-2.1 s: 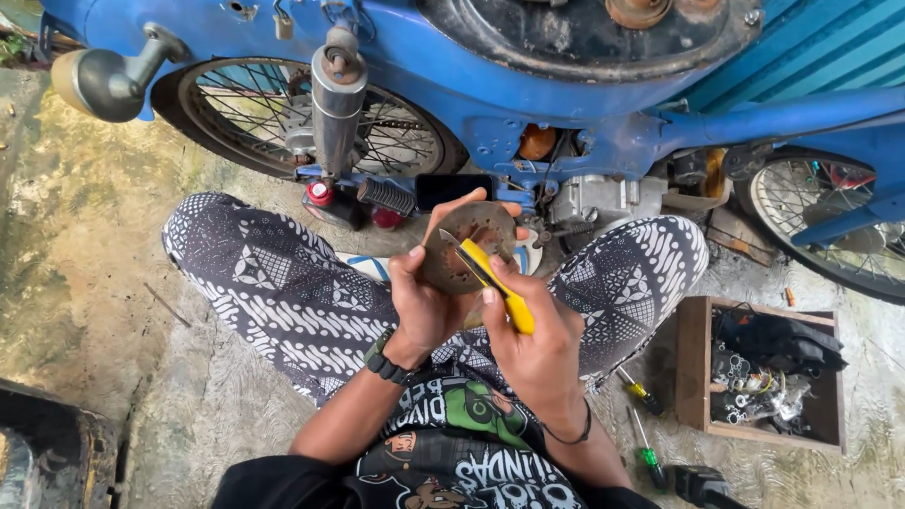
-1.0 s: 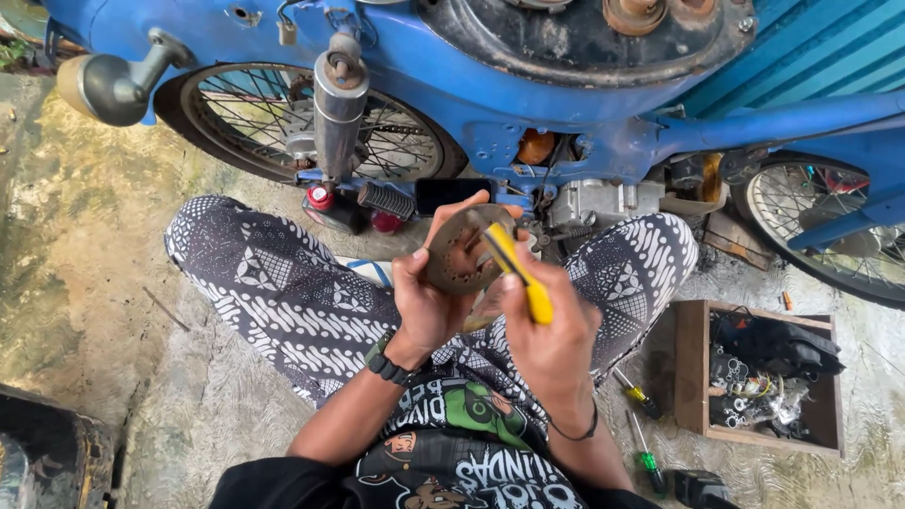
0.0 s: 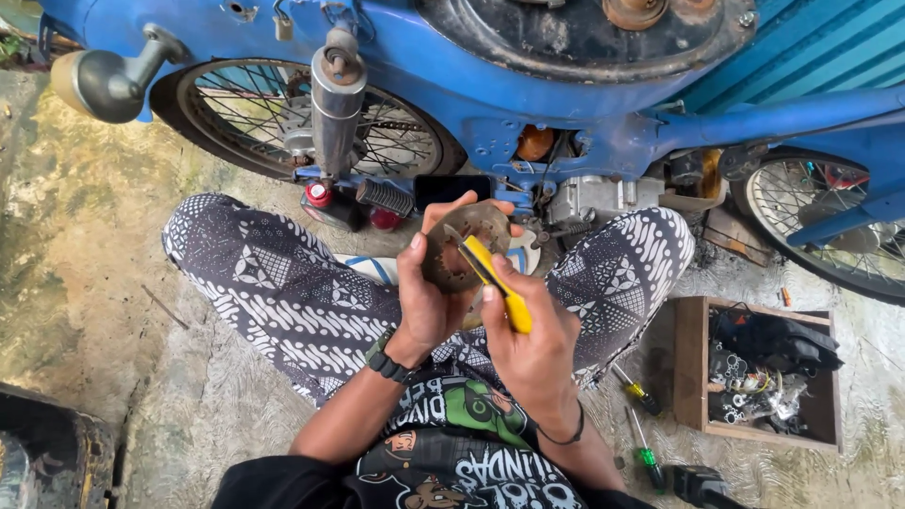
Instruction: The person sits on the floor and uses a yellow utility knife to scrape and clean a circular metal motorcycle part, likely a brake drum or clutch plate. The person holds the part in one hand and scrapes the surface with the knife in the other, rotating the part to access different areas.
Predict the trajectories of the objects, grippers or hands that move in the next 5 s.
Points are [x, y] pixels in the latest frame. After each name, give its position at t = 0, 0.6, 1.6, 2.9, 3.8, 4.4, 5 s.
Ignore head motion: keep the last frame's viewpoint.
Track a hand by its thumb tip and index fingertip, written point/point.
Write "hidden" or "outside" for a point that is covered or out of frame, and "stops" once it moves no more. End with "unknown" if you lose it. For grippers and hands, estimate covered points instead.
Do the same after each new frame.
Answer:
yellow utility knife: [493, 280] [493, 277] [515, 251] [502, 272] [498, 269] [505, 263] [470, 283]
left hand: [418, 237]/[471, 199] [412, 241]/[466, 201] [411, 240]/[471, 180] [422, 231]/[482, 196] [420, 229]/[482, 197] [422, 226]/[479, 188] [422, 227]/[481, 186]
right hand: [492, 285]/[493, 268] [493, 282]/[492, 267] [514, 260]/[526, 238] [501, 277]/[504, 269] [499, 280]/[501, 270] [499, 270]/[512, 247] [468, 301]/[464, 257]

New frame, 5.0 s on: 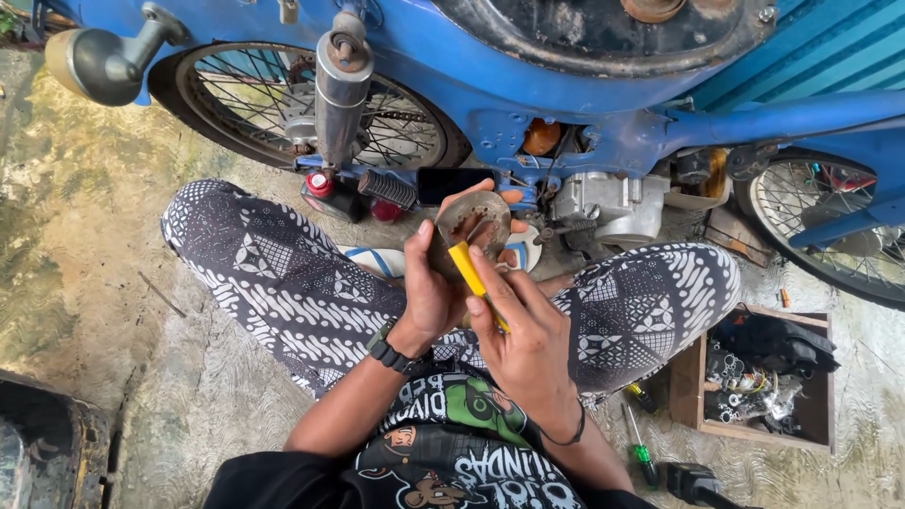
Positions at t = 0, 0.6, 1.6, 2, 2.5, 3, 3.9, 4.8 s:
yellow utility knife: [475, 280] [485, 266] [476, 272] [488, 263] [481, 266] [480, 268] [487, 261] [476, 269]
left hand: [427, 222]/[488, 181] [425, 228]/[481, 183] [422, 230]/[475, 185] [421, 232]/[474, 186] [414, 235]/[470, 189] [411, 235]/[466, 188] [408, 227]/[466, 183] [415, 230]/[469, 189]
right hand: [473, 299]/[470, 253] [485, 282]/[483, 240] [477, 286]/[472, 246] [489, 277]/[486, 238] [482, 281]/[479, 242] [479, 280]/[476, 240] [487, 272]/[484, 228] [478, 284]/[471, 240]

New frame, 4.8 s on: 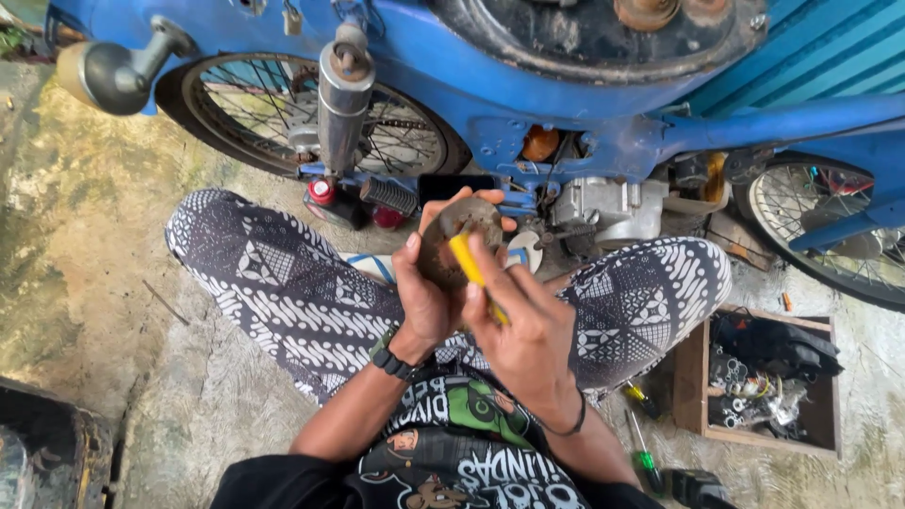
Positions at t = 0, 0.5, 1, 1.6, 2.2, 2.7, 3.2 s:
yellow utility knife: [475, 273] [477, 268] [467, 276] [468, 275] [476, 267] [460, 281] [554, 237]
left hand: [415, 235]/[467, 194] [410, 238]/[464, 196] [411, 234]/[461, 193] [412, 235]/[462, 195] [415, 235]/[465, 194] [409, 232]/[459, 193] [431, 208]/[477, 179]
right hand: [477, 287]/[470, 243] [479, 281]/[471, 239] [469, 290]/[460, 249] [469, 288]/[462, 244] [475, 280]/[468, 236] [462, 295]/[451, 253] [556, 252]/[552, 219]

